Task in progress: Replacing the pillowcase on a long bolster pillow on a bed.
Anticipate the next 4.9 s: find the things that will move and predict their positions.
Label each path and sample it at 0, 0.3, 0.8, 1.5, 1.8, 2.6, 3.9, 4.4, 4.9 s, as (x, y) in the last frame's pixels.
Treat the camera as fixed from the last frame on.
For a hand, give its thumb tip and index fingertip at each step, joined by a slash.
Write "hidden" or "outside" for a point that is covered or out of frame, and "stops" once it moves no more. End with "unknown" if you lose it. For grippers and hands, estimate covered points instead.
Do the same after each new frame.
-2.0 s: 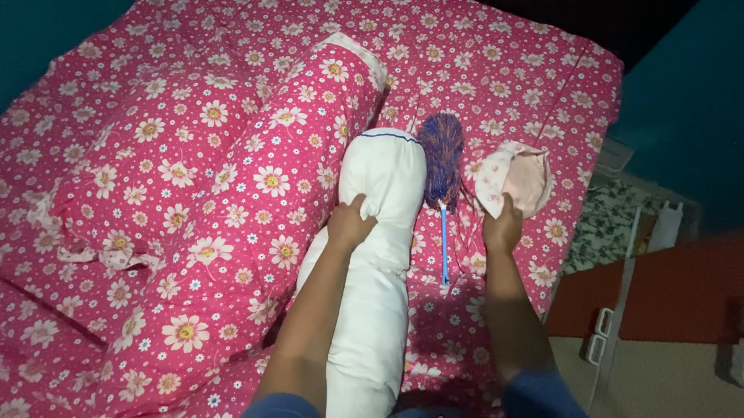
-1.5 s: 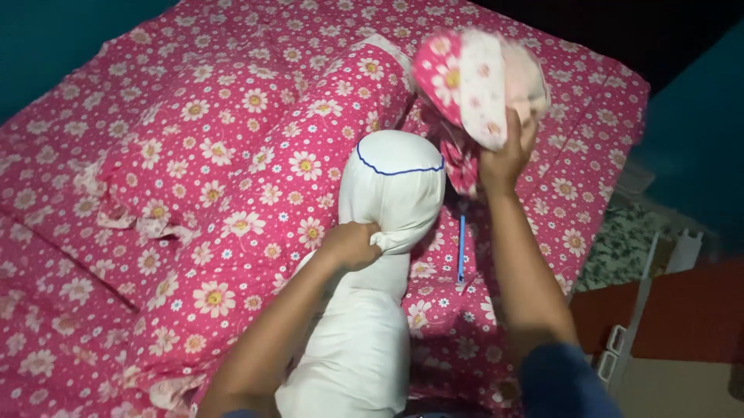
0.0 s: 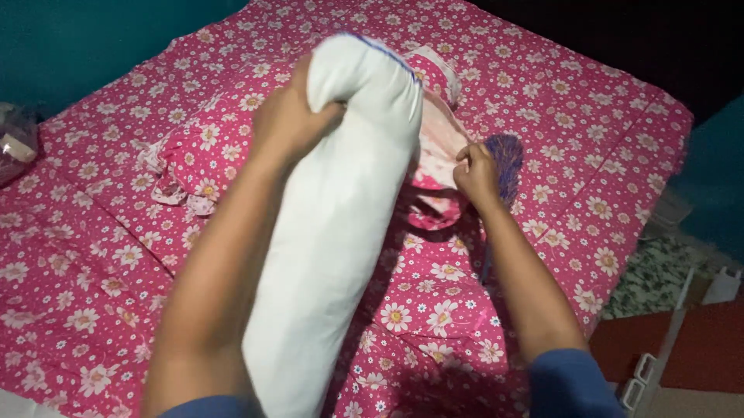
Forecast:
white bolster pillow: (325, 238) (331, 261) (332, 262) (369, 270) (397, 308) (431, 309) (398, 312) (368, 307) (375, 307)
pink floral bolster pillowcase: (435, 174) (419, 184) (431, 169) (473, 183) (496, 242) (393, 180) (391, 171) (404, 189) (395, 180)
left hand: (340, 109)/(308, 47) (348, 143)/(320, 98) (341, 161)/(315, 116) (406, 155)/(383, 101) (465, 211)/(440, 166) (457, 199)/(456, 208) (437, 234)/(420, 196) (381, 180)/(373, 172) (371, 192)/(365, 190)
right hand: (463, 164)/(459, 158) (439, 175)/(449, 164) (468, 143)/(483, 139) (484, 112)/(475, 118) (495, 148)/(487, 157) (499, 249)/(501, 222) (460, 202)/(471, 187) (408, 265)/(409, 248) (436, 232)/(437, 216)

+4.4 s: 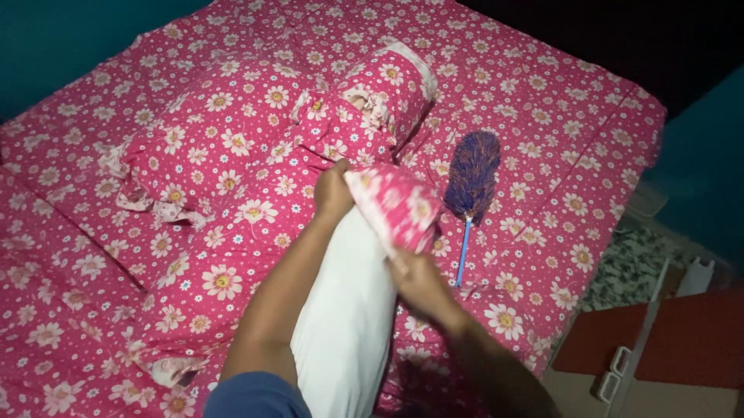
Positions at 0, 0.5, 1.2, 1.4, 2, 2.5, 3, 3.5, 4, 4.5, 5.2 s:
white bolster pillow: (349, 308) (356, 307) (359, 310) (359, 309) (358, 316) (366, 321) (367, 320) (364, 323) (353, 325) (345, 309) (379, 315)
pink floral bolster pillowcase: (384, 186) (375, 176) (378, 181) (380, 184) (392, 205) (393, 201) (407, 199) (408, 203) (407, 205) (388, 159) (409, 179)
left hand: (361, 176)/(353, 168) (351, 189)/(344, 187) (361, 203)/(356, 199) (368, 215)/(360, 178) (372, 222)/(377, 203) (382, 232)/(384, 222) (384, 229)/(383, 217) (392, 228)/(382, 222) (362, 250)/(353, 229) (376, 191)/(365, 169) (378, 223)/(377, 215)
right hand: (388, 263)/(389, 246) (417, 229)/(418, 213) (405, 252)/(404, 244) (400, 242)/(420, 205) (382, 270)/(385, 269) (407, 237)/(412, 232) (404, 252)/(405, 251) (414, 261)/(410, 265) (423, 261)/(421, 263) (426, 237)/(433, 212) (414, 217)/(424, 191)

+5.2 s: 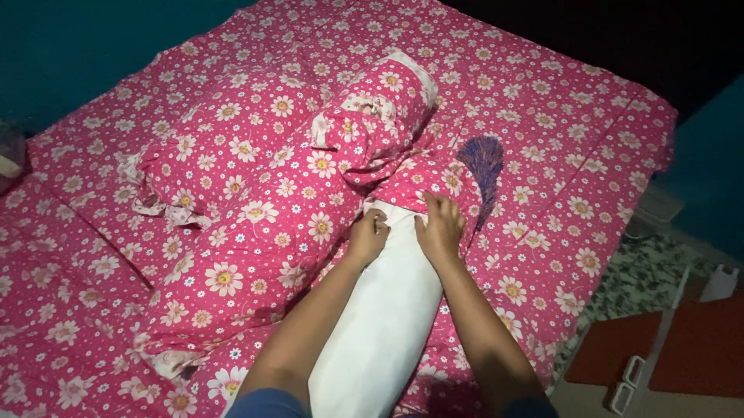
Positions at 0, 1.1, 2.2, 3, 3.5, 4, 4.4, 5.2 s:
white bolster pillow: (381, 313) (384, 325) (391, 326) (393, 331) (393, 328) (386, 333) (376, 327) (387, 326)
pink floral bolster pillowcase: (413, 180) (412, 198) (414, 197) (406, 208) (409, 207) (409, 196) (395, 187) (439, 174)
left hand: (383, 223)/(381, 215) (388, 241)/(388, 227) (370, 195)/(376, 192) (363, 206)/(359, 201) (373, 211)/(364, 217) (428, 255)/(426, 208) (378, 230)/(384, 213) (426, 238)/(417, 186)
right hand: (418, 217)/(427, 191) (417, 239)/(414, 236) (421, 220)/(426, 196) (451, 208)/(453, 190) (453, 238)/(455, 240) (446, 236)/(445, 237) (410, 228)/(409, 219) (463, 200)/(509, 175)

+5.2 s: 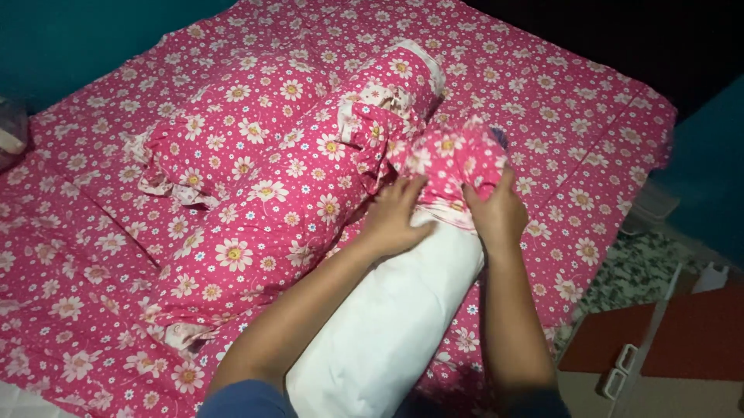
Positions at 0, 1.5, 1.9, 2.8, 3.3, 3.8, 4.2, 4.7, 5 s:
white bolster pillow: (389, 308) (360, 316) (363, 314) (367, 315) (369, 317) (366, 314) (362, 315) (369, 295) (382, 300)
pink floral bolster pillowcase: (442, 163) (419, 190) (425, 192) (424, 195) (426, 196) (421, 200) (415, 203) (420, 150) (422, 163)
left hand: (428, 223)/(421, 173) (393, 232)/(386, 224) (387, 232)/(396, 193) (403, 234)/(396, 221) (397, 231)/(396, 215) (372, 201)/(375, 190) (370, 235)/(358, 215) (416, 203)/(410, 175) (424, 216)/(420, 195)
right hand: (464, 188)/(508, 165) (421, 233)/(422, 220) (417, 240)/(413, 235) (424, 236)/(425, 233) (421, 235)/(426, 241) (414, 246)/(436, 218) (416, 255)/(441, 217) (438, 205)/(447, 185) (433, 193)/(447, 170)

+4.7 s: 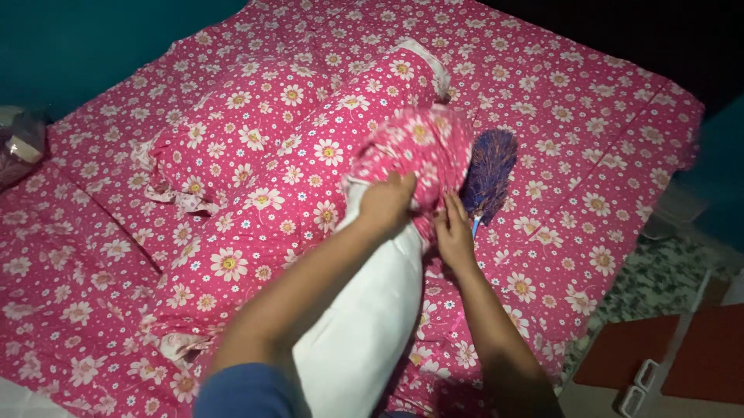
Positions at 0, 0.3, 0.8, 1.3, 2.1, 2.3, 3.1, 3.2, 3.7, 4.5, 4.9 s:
white bolster pillow: (366, 308) (381, 312) stops
pink floral bolster pillowcase: (418, 157) (422, 170) (429, 187) (415, 189) (415, 187) (433, 194) (412, 192) (411, 194) (404, 197) (416, 226) (418, 229)
left hand: (414, 212)/(407, 183) (423, 225)/(420, 203) (403, 190)/(392, 176) (363, 197)/(369, 182) (361, 194)/(366, 192) (383, 197)/(369, 202) (362, 197)/(355, 184) (364, 198)/(364, 183) (363, 195)/(357, 192) (383, 203)/(372, 205) (387, 218)/(388, 181)
right hand: (439, 213)/(449, 191) (435, 199)/(449, 176) (401, 243)/(394, 230) (421, 218)/(416, 210) (407, 230)/(405, 225) (394, 243)/(397, 242) (404, 235)/(401, 221) (412, 222)/(416, 201) (393, 244)/(390, 224) (451, 201)/(455, 189) (445, 173)/(456, 153)

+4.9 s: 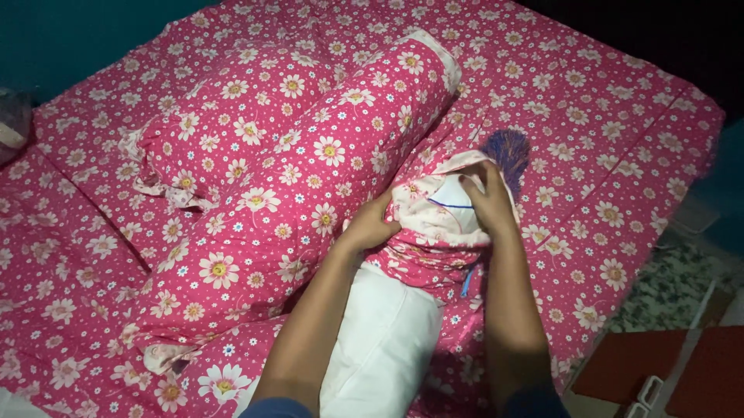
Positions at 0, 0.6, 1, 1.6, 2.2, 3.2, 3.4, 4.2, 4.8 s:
white bolster pillow: (384, 327) (387, 335) (384, 338) (379, 345) (382, 351) (381, 334) (382, 325) (384, 323) (378, 328)
pink floral bolster pillowcase: (430, 238) (432, 254) (412, 250) (406, 264) (410, 277) (406, 230) (414, 227) (426, 218) (425, 227)
left hand: (398, 225)/(401, 185) (470, 200)/(468, 161) (395, 189)/(394, 180) (403, 195)/(407, 175) (432, 261)/(438, 205) (355, 179)/(359, 173) (380, 204)/(373, 176) (402, 216)/(392, 184) (403, 230)/(406, 208)
right hand: (462, 180)/(474, 159) (435, 225)/(440, 194) (440, 238)/(434, 226) (449, 244)/(445, 230) (461, 242)/(447, 223) (465, 211)/(476, 183) (459, 212)/(475, 187) (472, 189)/(487, 167) (440, 208)/(450, 187)

